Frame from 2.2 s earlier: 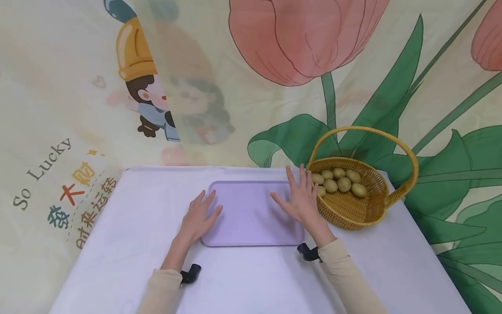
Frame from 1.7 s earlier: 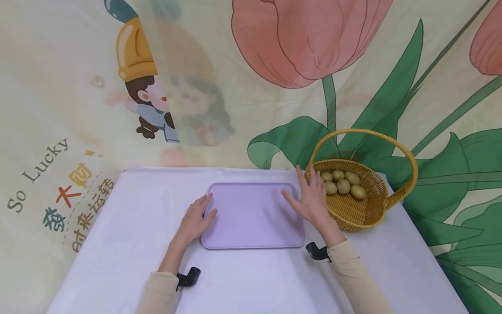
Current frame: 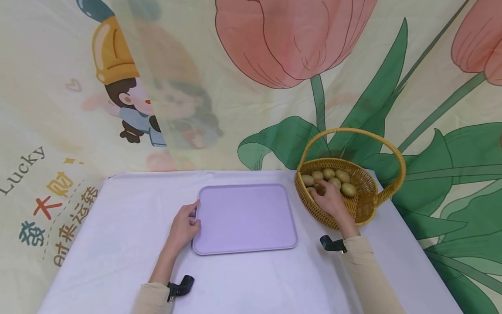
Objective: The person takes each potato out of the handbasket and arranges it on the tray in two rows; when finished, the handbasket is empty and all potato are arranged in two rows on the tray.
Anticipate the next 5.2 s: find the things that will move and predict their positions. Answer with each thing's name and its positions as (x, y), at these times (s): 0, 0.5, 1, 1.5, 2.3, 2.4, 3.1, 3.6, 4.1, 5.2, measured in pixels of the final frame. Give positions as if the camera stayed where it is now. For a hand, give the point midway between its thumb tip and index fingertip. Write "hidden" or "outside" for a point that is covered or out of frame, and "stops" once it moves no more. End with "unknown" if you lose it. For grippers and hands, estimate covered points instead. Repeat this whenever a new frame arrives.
small yellow-brown potato: (311, 191) (312, 192) (312, 192) (312, 191) (316, 181) (315, 178) (249, 190) (226, 197) (219, 199) (219, 199)
right hand: (313, 186) (312, 190) (312, 190) (311, 191) (316, 180) (314, 178) (248, 189) (224, 197) (216, 198) (228, 194)

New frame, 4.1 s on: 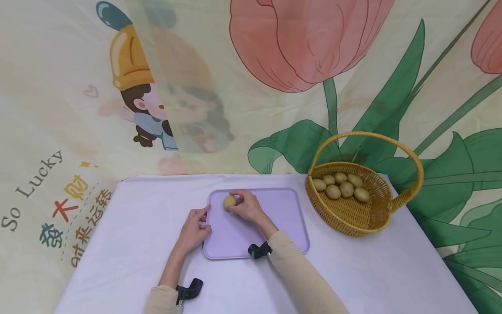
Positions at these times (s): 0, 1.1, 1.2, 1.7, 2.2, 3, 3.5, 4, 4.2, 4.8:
right hand: (227, 202) (238, 197) (243, 195) (282, 184) (320, 179) (322, 183) (320, 185) stops

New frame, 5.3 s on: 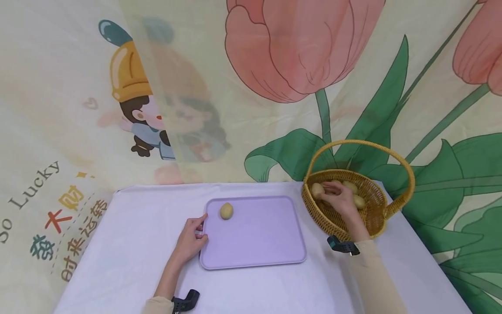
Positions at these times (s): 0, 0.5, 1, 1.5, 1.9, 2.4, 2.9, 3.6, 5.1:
small yellow-brown potato: (318, 190) (319, 188) (312, 189) (285, 197) (265, 209) (254, 213) (247, 213) (242, 213) (240, 211)
right hand: (320, 189) (323, 187) (315, 190) (287, 198) (266, 209) (255, 212) (247, 213) (242, 213) (245, 206)

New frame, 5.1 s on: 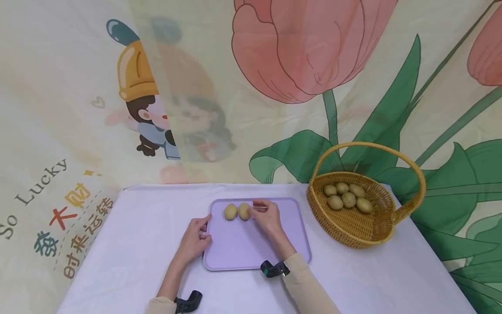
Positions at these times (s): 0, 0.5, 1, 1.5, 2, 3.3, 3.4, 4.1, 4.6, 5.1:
small yellow-brown potato: (335, 202) (335, 202) (334, 203) (334, 203) (331, 206) (328, 207) (328, 207) (329, 200) (318, 191) (284, 199)
right hand: (250, 207) (273, 196) (321, 187) (336, 197) (333, 203) (328, 207) (328, 207) (330, 199) (317, 189) (282, 199)

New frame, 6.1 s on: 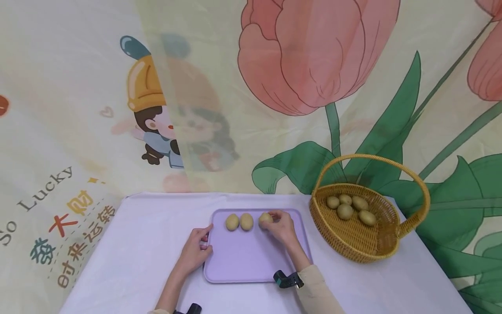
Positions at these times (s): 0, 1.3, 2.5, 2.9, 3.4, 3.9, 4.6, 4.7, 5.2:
right hand: (264, 220) (263, 219) (306, 203) (332, 200) (344, 208) (344, 208) (340, 211) (340, 212) (338, 207)

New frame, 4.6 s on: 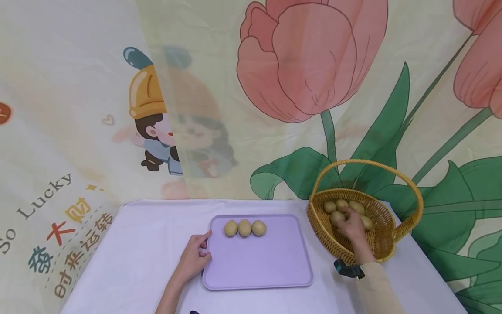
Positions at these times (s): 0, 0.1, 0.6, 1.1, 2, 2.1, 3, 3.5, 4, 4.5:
small yellow-brown potato: (337, 218) (337, 218) (336, 211) (323, 209) (290, 214) (286, 215) (274, 226) stops
right hand: (337, 215) (338, 216) (336, 211) (323, 207) (289, 213) (286, 215) (273, 225) (276, 222) (299, 206) (334, 207)

